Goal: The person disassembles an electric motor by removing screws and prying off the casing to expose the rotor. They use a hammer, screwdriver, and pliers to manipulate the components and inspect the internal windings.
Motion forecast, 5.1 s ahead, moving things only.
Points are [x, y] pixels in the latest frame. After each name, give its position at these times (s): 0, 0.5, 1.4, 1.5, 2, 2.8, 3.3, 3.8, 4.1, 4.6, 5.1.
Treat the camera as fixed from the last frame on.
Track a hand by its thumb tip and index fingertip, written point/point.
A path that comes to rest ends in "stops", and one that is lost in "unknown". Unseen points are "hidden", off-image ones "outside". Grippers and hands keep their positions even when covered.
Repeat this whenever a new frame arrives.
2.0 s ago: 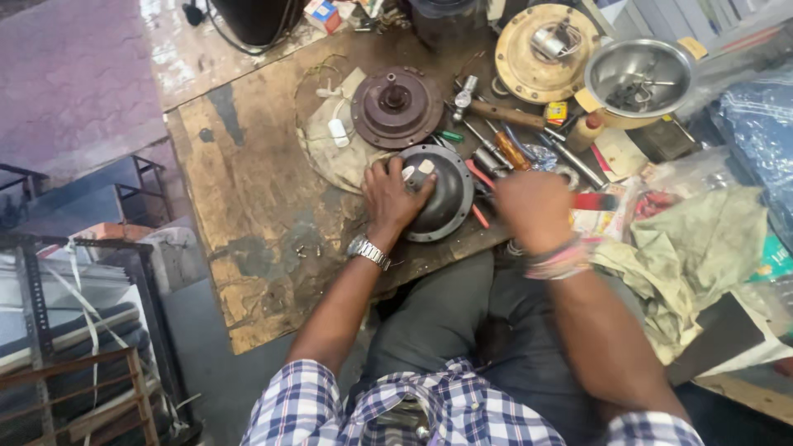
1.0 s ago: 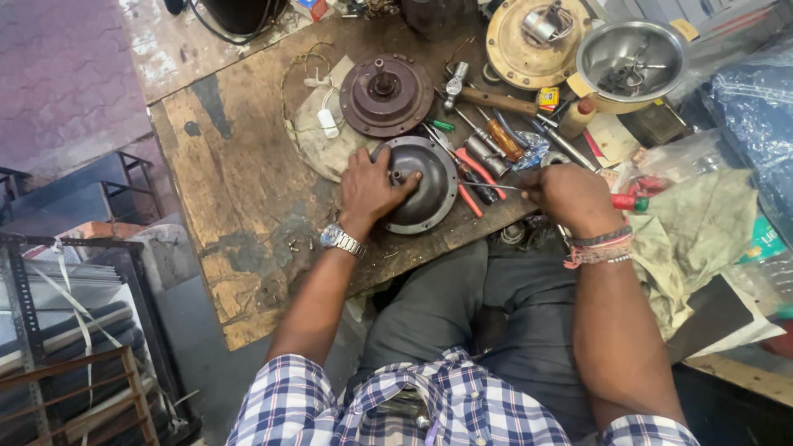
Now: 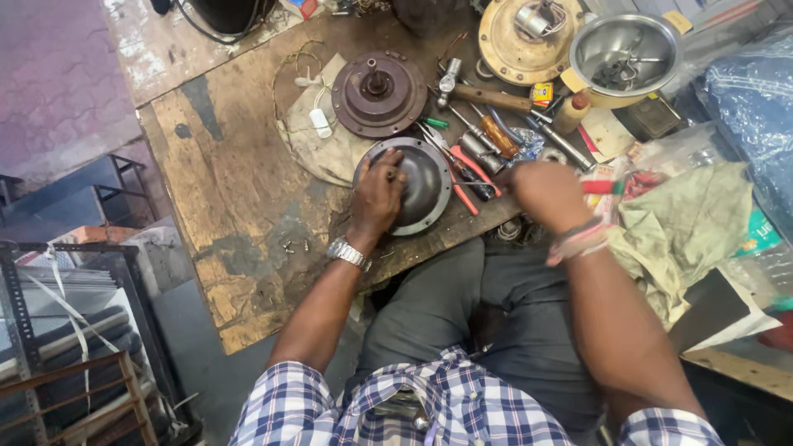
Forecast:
long red-handled screwdriver: [545, 186] [541, 194] [549, 196] [549, 198] [548, 196] [538, 201] [543, 208] [549, 250] [543, 252] [538, 233] [551, 197]
small green-handled screwdriver: [432, 123] [432, 123] [381, 129] [375, 130] [349, 133] [314, 189] [329, 193] [326, 237] [352, 247] [349, 232] [346, 216]
left hand: [401, 173]/[398, 160] [411, 181]/[377, 145] [455, 133]/[449, 138] [456, 128]/[448, 129] [345, 129]/[342, 119] [305, 188]/[303, 181] [320, 184]/[318, 177] [321, 240]/[313, 241] [357, 254]/[355, 241] [346, 238]/[350, 233] [345, 221]/[345, 213]
right hand: [511, 191]/[505, 189] [505, 191]/[491, 187] [510, 197]/[498, 192] [510, 196]/[497, 190] [507, 197]/[500, 191] [499, 203]/[505, 195] [507, 202]/[498, 196] [481, 236]/[488, 240] [475, 239]/[479, 244] [486, 231]/[483, 230] [516, 207]/[517, 202]

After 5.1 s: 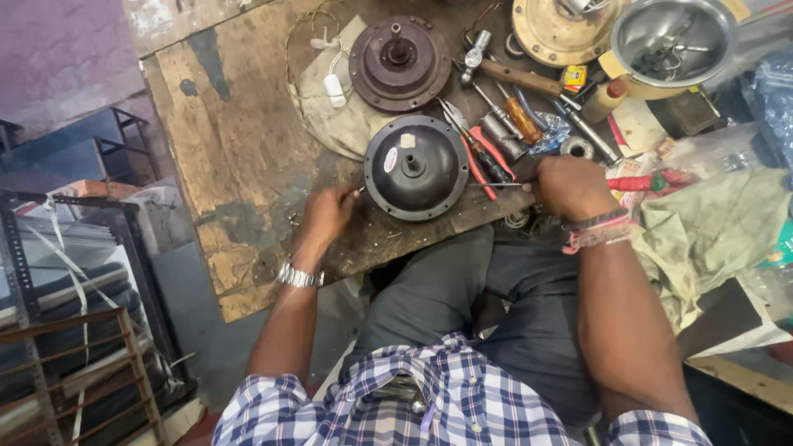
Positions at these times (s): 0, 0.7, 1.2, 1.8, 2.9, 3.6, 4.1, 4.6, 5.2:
black motor housing with copper-wound stator: [416, 167] [412, 166] [409, 170] [412, 178] [408, 178] [394, 135] [427, 132] [504, 93] [501, 101]
round motor cover with green rotor ring: hidden hidden hidden hidden hidden [366, 198] [366, 198] [366, 198] [382, 187]
long red-handled screwdriver: [572, 183] [561, 180] [552, 176] [558, 195] [585, 185] [534, 115] [540, 118] stops
small green-handled screwdriver: [357, 191] [349, 176] [347, 175] hidden hidden hidden hidden [340, 160] [366, 181]
left hand: [354, 195]/[355, 187] [351, 180]/[356, 169] [345, 177]/[350, 174] [348, 175]/[342, 176] [404, 172]/[399, 161] [365, 127]/[385, 127] [411, 120]/[430, 117] [353, 158]/[336, 153] [375, 187]/[349, 170]
right hand: [535, 192]/[536, 186] [518, 179]/[515, 174] [515, 180]/[517, 181] [511, 197]/[516, 195] [524, 163]/[532, 153] [498, 106]/[501, 81] [494, 113]/[470, 115] [583, 96]/[558, 89] [581, 98]/[553, 98]

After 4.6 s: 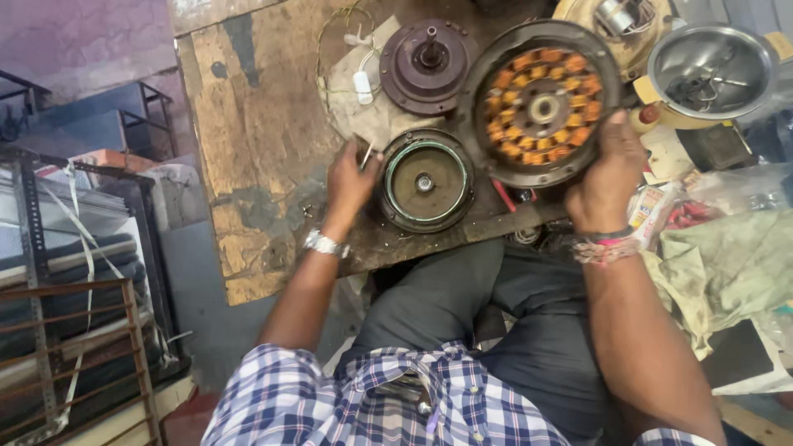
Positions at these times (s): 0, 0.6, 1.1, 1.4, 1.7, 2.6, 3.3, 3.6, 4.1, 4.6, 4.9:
black motor housing with copper-wound stator: [540, 104] [537, 113] [535, 112] [537, 110] [544, 110] [535, 112] [495, 142] [449, 159] [439, 162] [450, 156] [449, 161]
round motor cover with green rotor ring: [425, 181] [420, 186] [419, 182] [416, 183] [310, 134] [227, 82] [320, 162] stops
small green-handled screwdriver: [367, 156] [390, 180] [384, 174] [339, 155] [295, 137] [162, 83] [262, 152] [328, 151] [450, 169] [616, 139] [618, 161]
left hand: [380, 155]/[363, 150] [399, 186]/[375, 167] [393, 179]/[374, 163] [394, 184]/[380, 167] [299, 127]/[280, 110] [207, 89]/[194, 100] [288, 153]/[264, 153] [338, 140]/[329, 132] [448, 152]/[457, 142] [432, 181]/[419, 152] [441, 197]/[432, 161]
right hand: [622, 114]/[596, 105] [621, 116]/[591, 114] [616, 117]/[587, 113] [619, 114]/[590, 116] [624, 112]/[593, 117] [611, 111]/[587, 110] [555, 128]/[544, 132] [487, 135]/[491, 130] [460, 189]/[462, 156] [626, 168]/[639, 147] [622, 169]/[634, 155]

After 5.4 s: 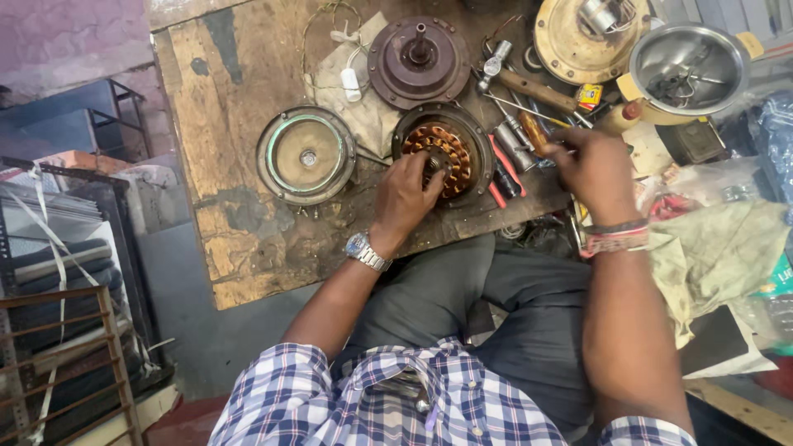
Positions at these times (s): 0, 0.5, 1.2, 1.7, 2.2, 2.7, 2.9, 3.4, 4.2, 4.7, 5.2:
black motor housing with copper-wound stator: [442, 154] [440, 154] [440, 152] [437, 155] [445, 150] [451, 151] [449, 153] [454, 151] [457, 151] stops
left hand: [440, 173]/[427, 153] [440, 171]/[427, 153] [441, 164]/[419, 162] [429, 154]/[415, 160] [433, 163]/[426, 151] [437, 175]/[431, 153] [431, 179]/[433, 154] [428, 144]/[438, 173] [460, 185]/[429, 114] [461, 192]/[427, 116] [463, 183]/[435, 124]
right hand: [546, 151]/[554, 139] [479, 169]/[492, 160] [482, 167]/[490, 145] [476, 171]/[487, 164] [459, 182]/[465, 145] [460, 180]/[466, 137] [458, 181]/[465, 140] [465, 177]/[472, 134] [466, 174]/[477, 133] stops

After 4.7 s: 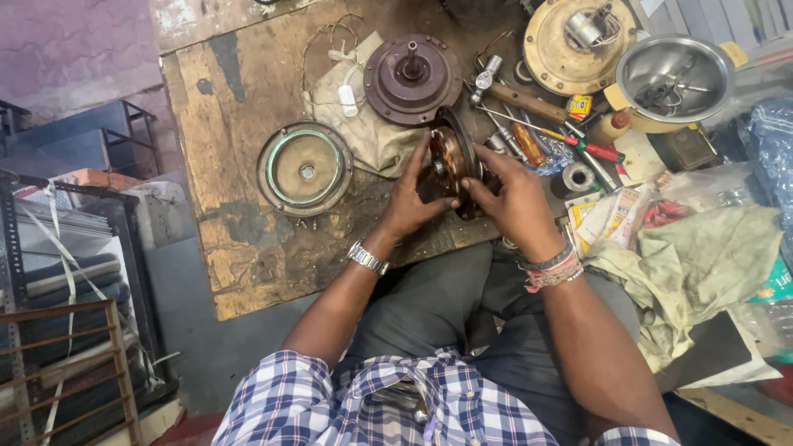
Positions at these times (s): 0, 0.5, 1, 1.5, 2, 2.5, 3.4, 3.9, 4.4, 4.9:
black motor housing with copper-wound stator: [455, 162] [456, 162] [457, 162] [458, 164] [458, 163] [455, 160] [449, 162] [438, 153] [443, 155] [436, 159]
left hand: [458, 204]/[424, 131] [461, 195]/[432, 139] [462, 199]/[443, 146] [464, 207]/[437, 147] [462, 208]/[453, 162] [456, 194]/[443, 147] [447, 178]/[421, 131] [448, 140]/[427, 96] [447, 140]/[433, 97] [443, 146]/[426, 102]
right hand: [465, 182]/[475, 145] [465, 183]/[475, 146] [469, 185]/[474, 145] [471, 184]/[481, 144] [472, 183]/[480, 144] [461, 186]/[473, 142] [465, 181]/[467, 149] [545, 126]/[541, 111] [527, 121]/[529, 94] [521, 95]/[524, 92]

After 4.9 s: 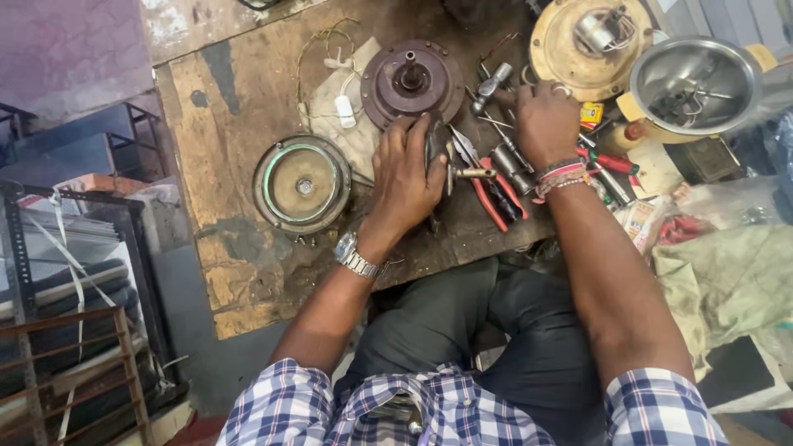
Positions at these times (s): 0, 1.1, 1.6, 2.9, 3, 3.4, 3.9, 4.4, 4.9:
black motor housing with copper-wound stator: [435, 173] [431, 165] [433, 175] [456, 178] [454, 178] [431, 169] [435, 151] hidden hidden
ball-peen hammer with wooden handle: [520, 104] [520, 204] [540, 190] [546, 161] [543, 163] [543, 204] [498, 214] [509, 226] [554, 244]
left hand: [442, 161]/[425, 116] [429, 153]/[399, 116] [430, 154]/[401, 123] [440, 159]/[463, 161] [430, 154]/[462, 160] [404, 146]/[448, 139] [403, 125]/[445, 115] unknown
right hand: [526, 105]/[529, 102] [494, 217]/[500, 220] [521, 208]/[527, 193] [509, 179]/[527, 167] [504, 179]/[524, 164] [519, 220]/[539, 198] [493, 227]/[512, 191] [507, 237]/[524, 202] [527, 265]/[548, 222]

